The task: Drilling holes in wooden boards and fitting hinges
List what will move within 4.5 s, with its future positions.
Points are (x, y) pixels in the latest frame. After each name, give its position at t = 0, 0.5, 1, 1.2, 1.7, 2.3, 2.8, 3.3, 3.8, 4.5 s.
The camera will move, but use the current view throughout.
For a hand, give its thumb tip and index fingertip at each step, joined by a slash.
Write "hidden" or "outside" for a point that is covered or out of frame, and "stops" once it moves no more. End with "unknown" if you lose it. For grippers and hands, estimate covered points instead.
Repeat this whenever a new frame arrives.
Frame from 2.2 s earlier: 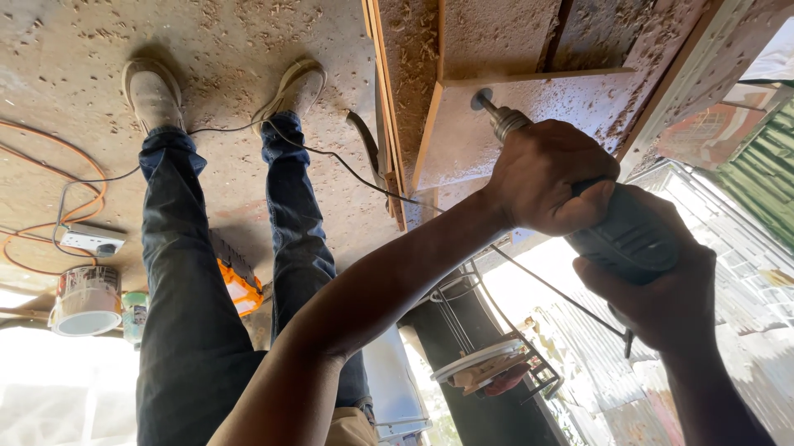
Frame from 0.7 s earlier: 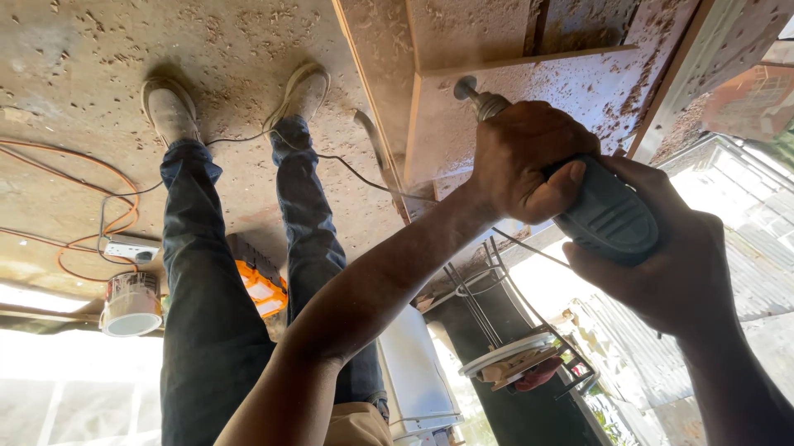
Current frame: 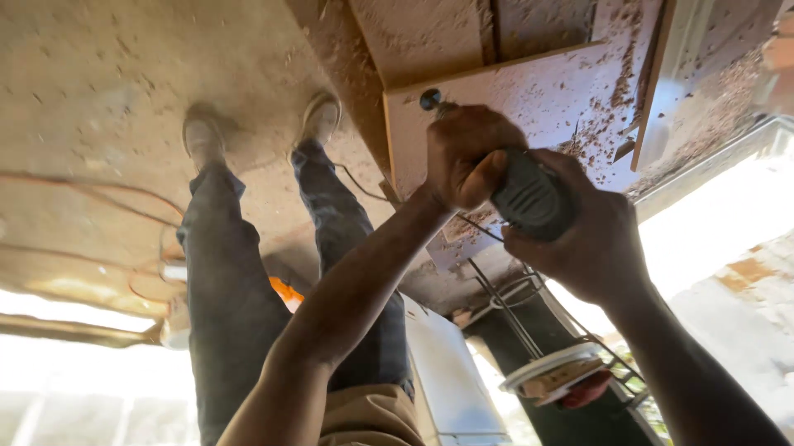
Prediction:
dark green corded power drill: (509, 176) (526, 158) (531, 152) (530, 143) (544, 143) (525, 160) (537, 138) (529, 152) (523, 149) (521, 146)
left hand: (501, 155)/(525, 156) (559, 124)/(534, 150) (571, 111)/(560, 139) (572, 93)/(561, 125) (582, 93)/(569, 122) (570, 113)/(557, 140) (571, 92)/(566, 119) (563, 106)/(556, 130) (555, 97)/(553, 128) (552, 93)/(553, 122)
right hand: (509, 235)/(531, 158) (503, 234)/(540, 165) (505, 222)/(540, 165) (511, 224)/(540, 157) (534, 217)/(555, 151) (504, 228)/(537, 171) (525, 217)/(550, 146) (516, 223)/(543, 159) stops

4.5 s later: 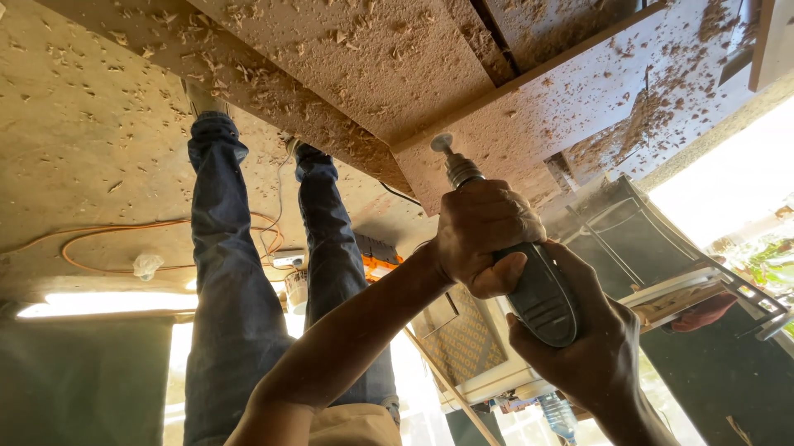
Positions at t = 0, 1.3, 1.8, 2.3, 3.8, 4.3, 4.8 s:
dark green corded power drill: (517, 260) (523, 256) (523, 261) (524, 266) (520, 263) (520, 268) (523, 278)
left hand: (524, 257)/(546, 242) (521, 250)/(547, 235) (524, 259)/(543, 240) (526, 253)/(540, 240) (521, 252)/(536, 241) (519, 262)/(534, 246) (522, 276)/(539, 252)

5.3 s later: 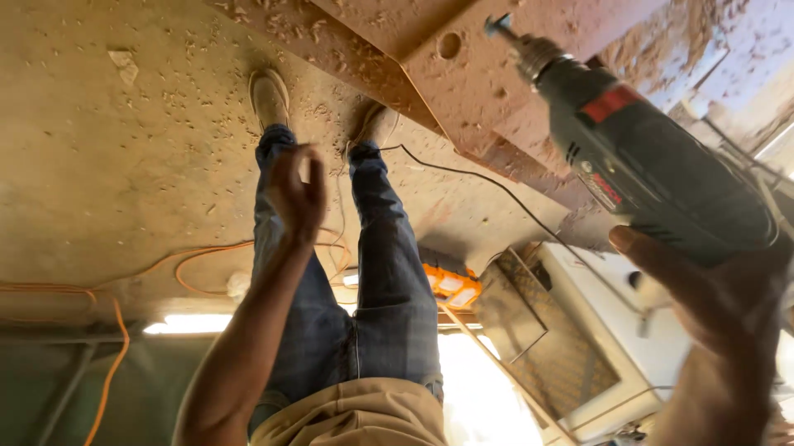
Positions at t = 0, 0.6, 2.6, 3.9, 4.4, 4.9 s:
dark green corded power drill: (639, 161) (575, 295) hidden hidden hidden (547, 124)
left hand: (320, 151)/(324, 145) (352, 94)/(349, 51) unknown
right hand: (615, 236)/(672, 155) (574, 326)/(556, 306) (580, 407)/(571, 407) unknown

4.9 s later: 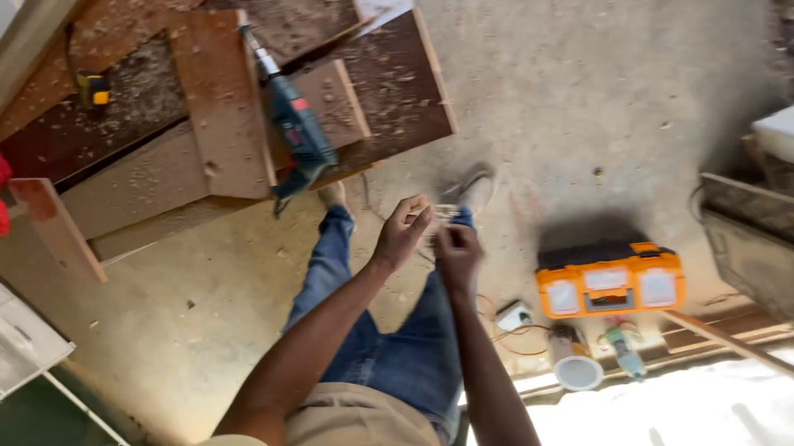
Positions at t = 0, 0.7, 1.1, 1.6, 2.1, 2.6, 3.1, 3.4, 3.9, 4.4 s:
dark green corded power drill: (295, 124) (295, 124) (295, 124) (295, 124) (295, 124) (295, 124) (295, 124) (295, 124) (294, 117) (322, 114)
metal cabinet hinge: (445, 214) (161, 184) (126, 181) (174, 155) (186, 158) (178, 157) (186, 156) (190, 159) (191, 161) (142, 177)
left hand: (430, 206)/(422, 196) (174, 179)/(180, 184) (136, 177)/(140, 174) (205, 158)/(190, 156) (218, 161)/(197, 153) (201, 165)/(187, 161) (203, 157)/(177, 154) (211, 156)/(190, 157) (210, 157)/(190, 157) (150, 180)/(141, 179)
right hand: (445, 225)/(451, 228) (199, 161)/(186, 136) (189, 185)/(187, 155) (187, 161)/(196, 163) (196, 168)/(203, 168) (193, 163)/(201, 166) (215, 155)/(221, 165) (192, 162)/(205, 184) (265, 148)/(269, 153) (298, 156)/(306, 151)

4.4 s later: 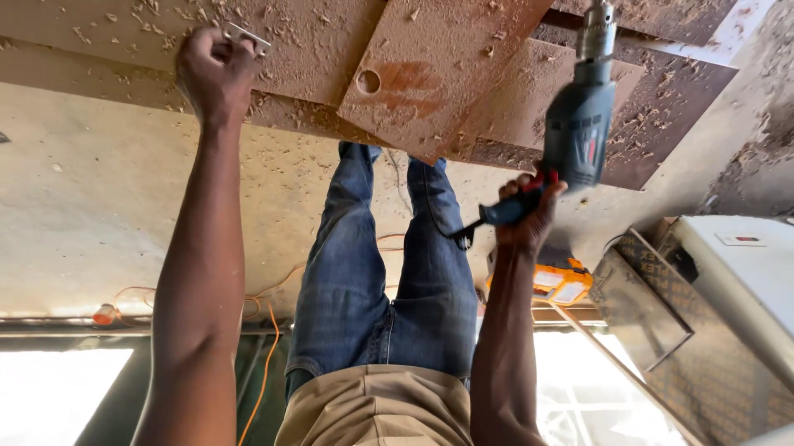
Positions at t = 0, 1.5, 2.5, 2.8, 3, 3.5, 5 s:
dark green corded power drill: (578, 130) (406, 149) (398, 157) (400, 155) (399, 156) (400, 155) (394, 150)
metal cabinet hinge: (244, 41) (250, 74) stops
left hand: (238, 43)/(224, 33) (358, 184)/(337, 114) (381, 182)/(337, 121) (378, 187)/(334, 120) (370, 201)/(335, 118) (379, 199)/(336, 120) (389, 171)/(321, 117)
right hand: (563, 186)/(542, 165) (376, 213)/(414, 171) (369, 224)/(379, 191) (374, 223)/(387, 190) (375, 224)/(386, 189) (373, 227)/(384, 185) (359, 224)/(370, 190)

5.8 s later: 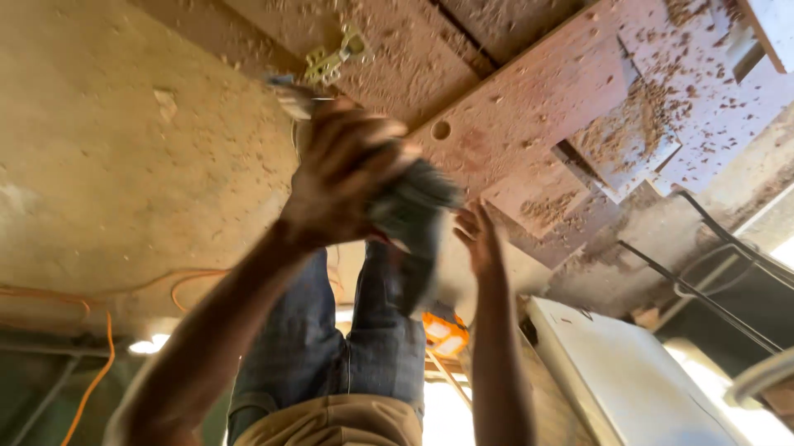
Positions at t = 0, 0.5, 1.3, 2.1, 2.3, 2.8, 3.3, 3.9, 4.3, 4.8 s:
dark green corded power drill: (385, 186) (248, 21) (261, 2) outside outside outside outside outside (412, 215) (561, 243)
reddish-brown wooden board: (527, 105) (586, 123) (614, 125) (496, 140) (488, 131) (487, 141) (488, 169) (508, 149) (505, 139) (505, 139)
left hand: (406, 223)/(417, 148) (250, 47)/outside (231, 23)/outside (215, 19)/outside (219, 17)/outside (222, 12)/outside (224, 15)/outside (251, 35)/outside (404, 228)/(439, 201) (549, 250)/(580, 212)
right hand: (484, 207)/(477, 200) (547, 218)/(562, 221) (596, 198)/(594, 200) (429, 214)/(427, 208) (410, 189)/(411, 173) (428, 220)/(426, 206) (543, 245)/(552, 246) (533, 219)/(554, 226) (465, 307)/(476, 245) (554, 297)/(588, 256)

